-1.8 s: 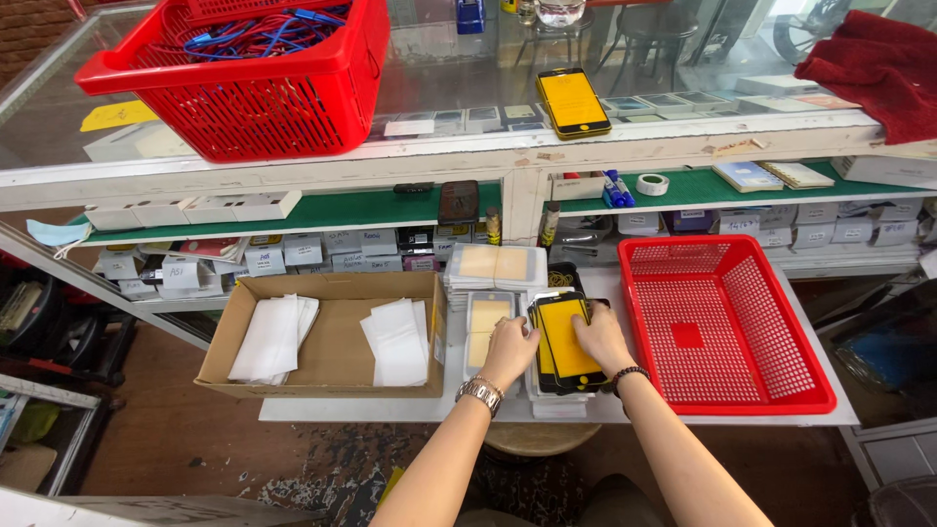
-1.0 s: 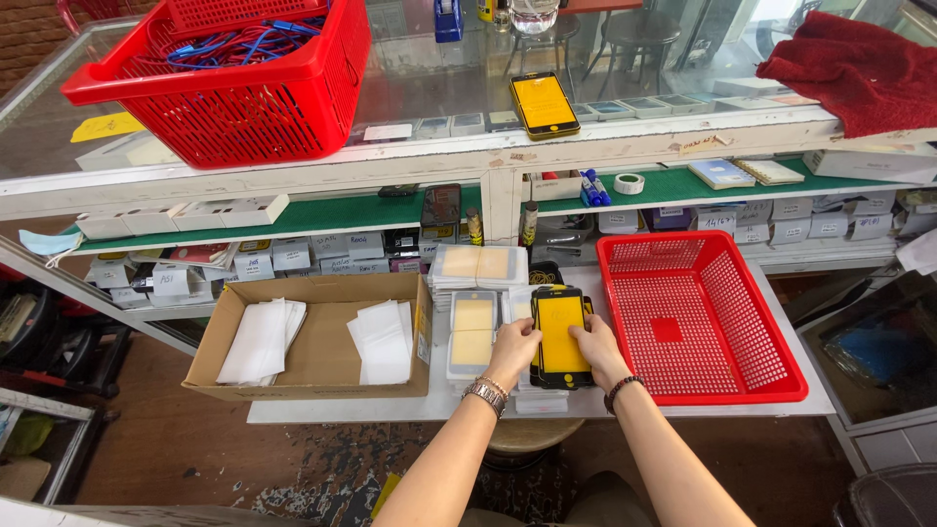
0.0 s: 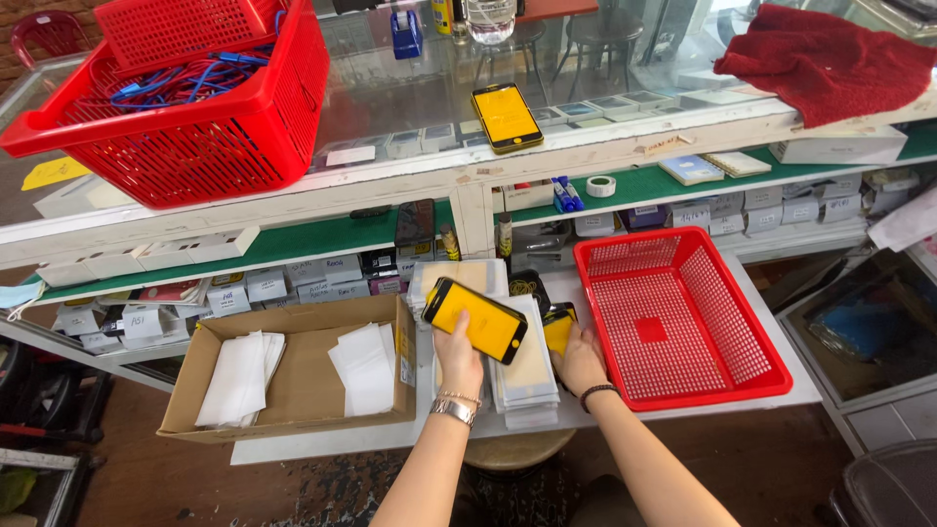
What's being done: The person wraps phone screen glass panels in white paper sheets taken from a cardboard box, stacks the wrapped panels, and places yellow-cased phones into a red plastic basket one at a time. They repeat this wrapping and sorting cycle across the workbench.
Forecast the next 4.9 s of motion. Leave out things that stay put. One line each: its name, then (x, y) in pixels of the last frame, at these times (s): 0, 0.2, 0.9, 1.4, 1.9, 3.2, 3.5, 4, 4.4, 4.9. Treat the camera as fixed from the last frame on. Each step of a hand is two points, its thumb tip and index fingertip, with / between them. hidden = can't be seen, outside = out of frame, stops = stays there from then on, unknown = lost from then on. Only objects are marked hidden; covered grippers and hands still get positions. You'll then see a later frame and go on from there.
stack of yellow and black screen protectors: (476, 319) (469, 331) (481, 335) (487, 313) (518, 319) (490, 306) (492, 304) (471, 319) (471, 330) (472, 334)
small stack of yellow and black screen protectors: (558, 331) (559, 334) (565, 352) (549, 293) hidden hidden hidden hidden hidden hidden
left hand: (466, 312)/(455, 300) (454, 323)/(448, 313) (466, 325)/(462, 316) (479, 304)/(472, 284) (497, 313)/(507, 290) (495, 301)/(482, 288) (486, 293)/(484, 288) (451, 295)/(483, 303) (451, 305)/(483, 313) (455, 307)/(487, 315)
right hand: (549, 347)/(575, 316) (545, 345)/(582, 313) (551, 339)/(578, 321) (549, 283)/(562, 264) (524, 316)/(543, 285) (490, 353)/(527, 298) (489, 350)/(511, 312) (541, 298)/(539, 291) (536, 303)/(533, 294) (537, 303)/(536, 299)

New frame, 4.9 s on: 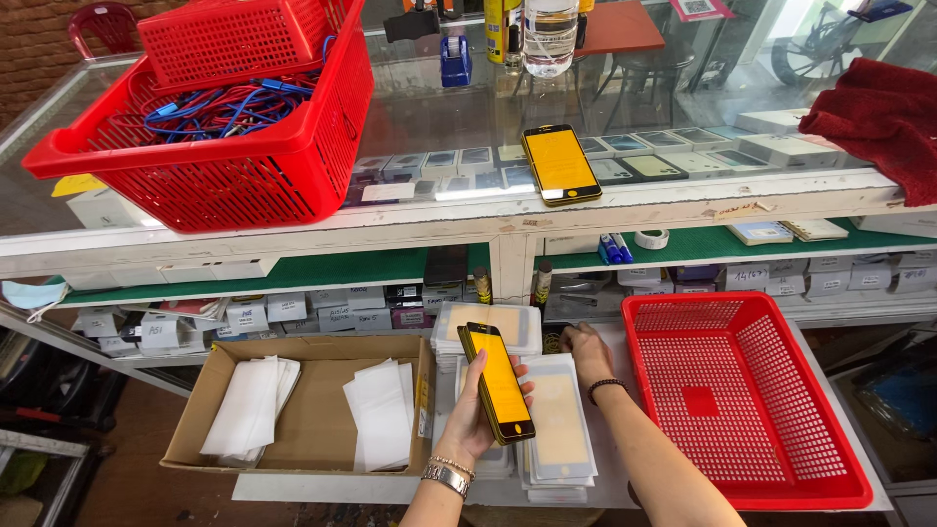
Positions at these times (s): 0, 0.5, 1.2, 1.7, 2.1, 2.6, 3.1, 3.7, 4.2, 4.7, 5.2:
stack of yellow and black screen protectors: (496, 382) (506, 375) (489, 374) (503, 415) (502, 375) (532, 381) (535, 372) (546, 370) (549, 384) (547, 374) (560, 341)
thin rubber band: hidden hidden (557, 337) (554, 389) (525, 380) hidden hidden hidden hidden hidden hidden
left hand: (480, 352)/(513, 362) (490, 347)/(523, 354) (461, 350)/(514, 346) (507, 404)/(531, 411) (500, 360)/(522, 359) (536, 354)/(551, 379) (516, 351)/(537, 358) (534, 379)/(524, 342) (539, 392)/(530, 345) (541, 386)/(528, 367) (556, 332)/(548, 321)
right hand: (565, 346)/(564, 342) (564, 320)/(568, 319) (573, 325)/(568, 333) (555, 325)/(526, 337) (532, 364)/(522, 366) (548, 374)/(530, 373) (564, 365)/(546, 356) (576, 365)/(569, 337) (594, 353)/(575, 322) (588, 373)/(566, 344) (582, 352)/(570, 338)

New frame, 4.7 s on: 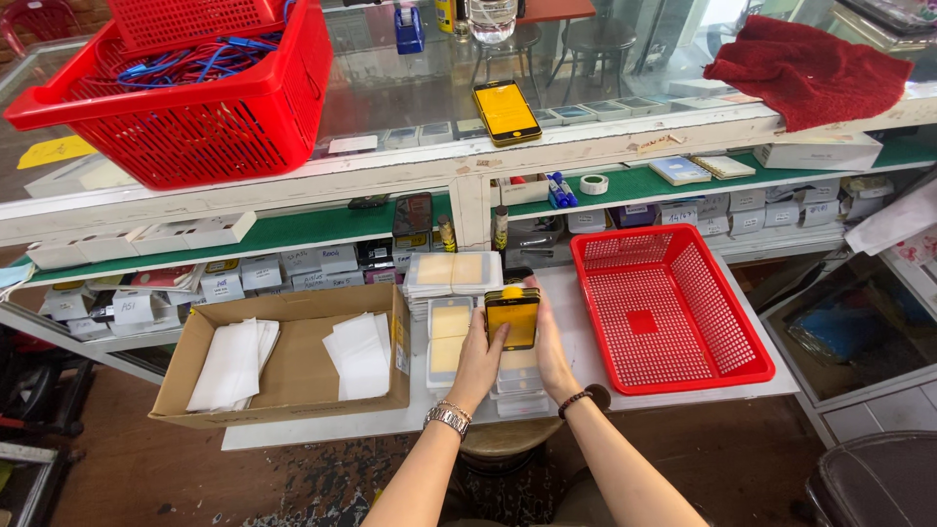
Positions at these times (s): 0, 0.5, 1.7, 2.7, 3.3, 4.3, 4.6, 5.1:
stack of yellow and black screen protectors: (512, 318) (524, 287) (618, 276) (616, 264) (618, 249) stops
banded bundle of yellow screen protectors: (505, 113) (505, 113) (505, 113) (505, 113) (505, 113) (623, 213) (639, 271) (614, 275)
left hand: (506, 324)/(494, 312) (518, 278)/(510, 273) (598, 371)/(598, 348) (598, 371)/(597, 352) (531, 225)/(527, 216) (596, 257)/(592, 220) (591, 338)/(584, 307) (591, 347)/(590, 319)
right hand: (546, 306)/(527, 288) (541, 292)/(531, 284) (624, 285)/(639, 266) (636, 263)/(645, 249) (648, 195)/(645, 190) (632, 220)/(626, 206) (654, 276)/(648, 259) (614, 277)/(613, 262)

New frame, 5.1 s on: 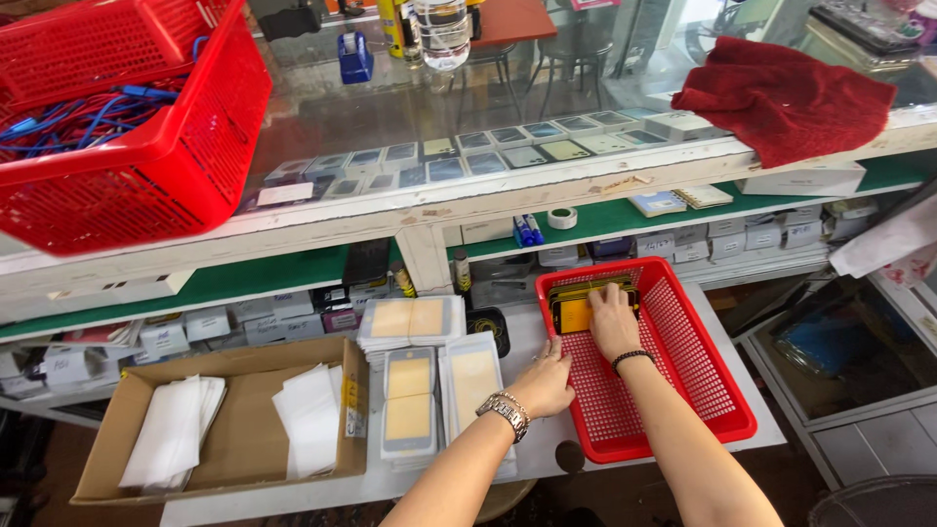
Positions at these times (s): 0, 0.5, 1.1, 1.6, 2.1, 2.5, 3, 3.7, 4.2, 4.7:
white paper sleeve: (473, 379) (473, 379) (463, 387) (436, 391) (438, 424) (437, 413) (328, 400) (319, 410) stops
yellow and black screen protector: hidden (485, 385) (481, 368) (444, 374) (466, 356) (520, 326) (511, 397) (481, 479) stops
white paper sleeve: hidden hidden hidden hidden hidden (502, 382) (502, 382) (518, 357) (451, 347) (464, 396)
yellow and black screen protector: hidden hidden hidden hidden hidden hidden (505, 378) (515, 359) (436, 347) (470, 353)
left hand: (568, 385)/(567, 353) (447, 355)/(448, 350) (468, 342)/(468, 335) (461, 342)/(471, 342) (473, 371)/(473, 372) (454, 369)/(459, 365) (318, 380)/(303, 364) (469, 338)/(442, 319) (450, 324)/(460, 320) (479, 375)/(484, 369)
right hand: (592, 307)/(590, 291) (493, 326)/(512, 311) (494, 349)/(499, 334) (479, 373)/(474, 360) (509, 288)/(503, 290) (551, 301)/(555, 289) (545, 388)/(544, 345) (508, 352)/(524, 337) (464, 373)/(459, 370) (510, 288)/(504, 290)

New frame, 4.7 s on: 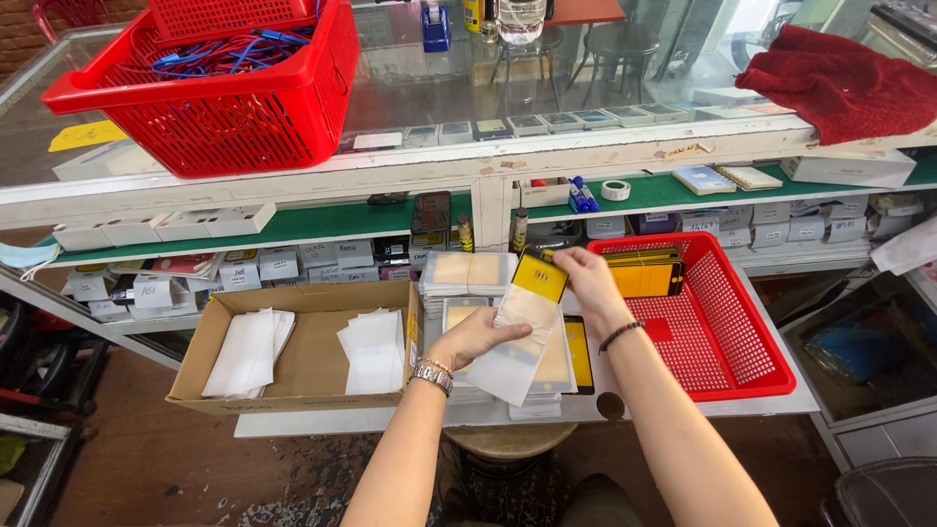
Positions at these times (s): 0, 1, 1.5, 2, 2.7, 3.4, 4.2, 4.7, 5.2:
white paper sleeve: (514, 346) (385, 347) (375, 353) (375, 353) (375, 353) hidden hidden hidden hidden
yellow and black screen protector: (533, 296) (568, 331) (577, 352) (577, 352) (577, 352) hidden hidden hidden hidden
white paper sleeve: hidden (550, 350) (549, 350) (508, 300) (482, 333) (376, 352) (377, 351) (377, 351) hidden
yellow and black screen protector: hidden (550, 350) (550, 350) (508, 300) (595, 283) (577, 364) (573, 360) (573, 360) hidden
white paper sleeve: hidden hidden hidden hidden (541, 347) (541, 347) (505, 297) (506, 348) (367, 349)
yellow and black screen protector: hidden hidden hidden hidden (541, 347) (541, 347) (504, 290) (572, 245) (571, 355)
left hand: (526, 330)/(528, 328) (387, 349)/(361, 333) (461, 295)/(434, 268) (504, 271)/(507, 270) (490, 309)/(491, 310) (370, 342)/(336, 324) (507, 275)/(512, 271) (516, 316)/(518, 314) (360, 330)/(346, 318)
right hand: (557, 256)/(549, 259) (578, 338)/(598, 303) (547, 343)/(574, 330) (520, 328)/(515, 324) (601, 253)/(607, 241) (566, 319)/(579, 307) (517, 324)/(509, 308) (592, 231)/(599, 232) (572, 340)/(587, 294)

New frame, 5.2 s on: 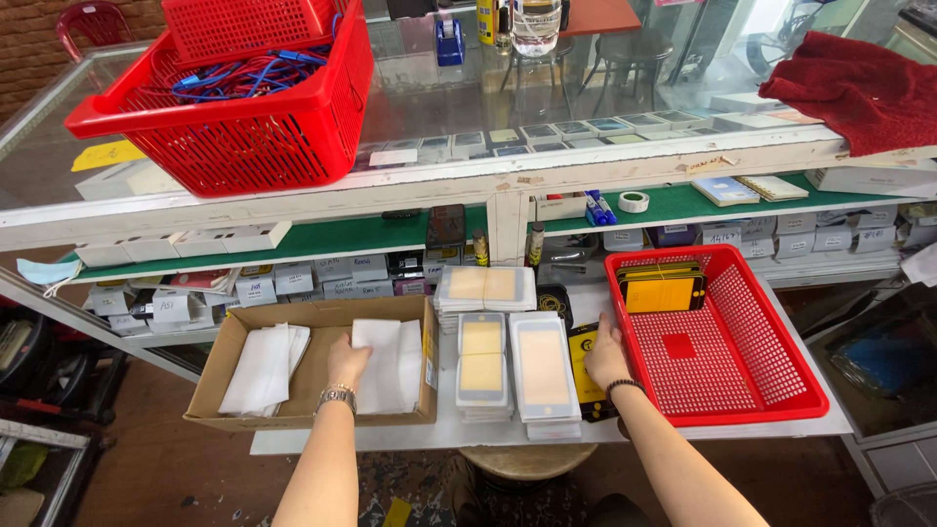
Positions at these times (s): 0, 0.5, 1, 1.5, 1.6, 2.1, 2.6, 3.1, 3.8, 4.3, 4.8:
white paper sleeve: (543, 366) (545, 366) (517, 313) (514, 334) (518, 345) (505, 364) (384, 368) (386, 363) (386, 363) (386, 363) hidden
yellow and black screen protector: (543, 366) (545, 366) (518, 314) (517, 328) (524, 334) (599, 252) (586, 373) (597, 392) (597, 392) (597, 392) hidden
white paper sleeve: hidden hidden hidden hidden hidden (547, 368) (547, 368) (568, 359) (518, 325) (463, 347) (389, 366)
yellow and black screen protector: hidden hidden hidden hidden hidden hidden (543, 366) (568, 358) (516, 313) (607, 324) (590, 372)
left hand: (373, 343)/(359, 331) (452, 317)/(408, 285) (513, 287)/(517, 281) (526, 315)/(528, 315) (534, 327)/(534, 323) (511, 331)/(514, 328) (372, 360)/(352, 343) (467, 314)/(419, 269) (523, 310)/(527, 306) (457, 318)/(464, 312) (381, 357)/(354, 340)
right hand: (589, 353)/(604, 306) (542, 364)/(575, 335) (530, 331)/(525, 321) (550, 300)/(547, 295) (548, 290)/(541, 289) (599, 261)/(601, 245) (599, 362)/(601, 330) (555, 351)/(583, 334) (535, 320)/(535, 315) (603, 279)/(605, 266) (588, 355)/(595, 312)

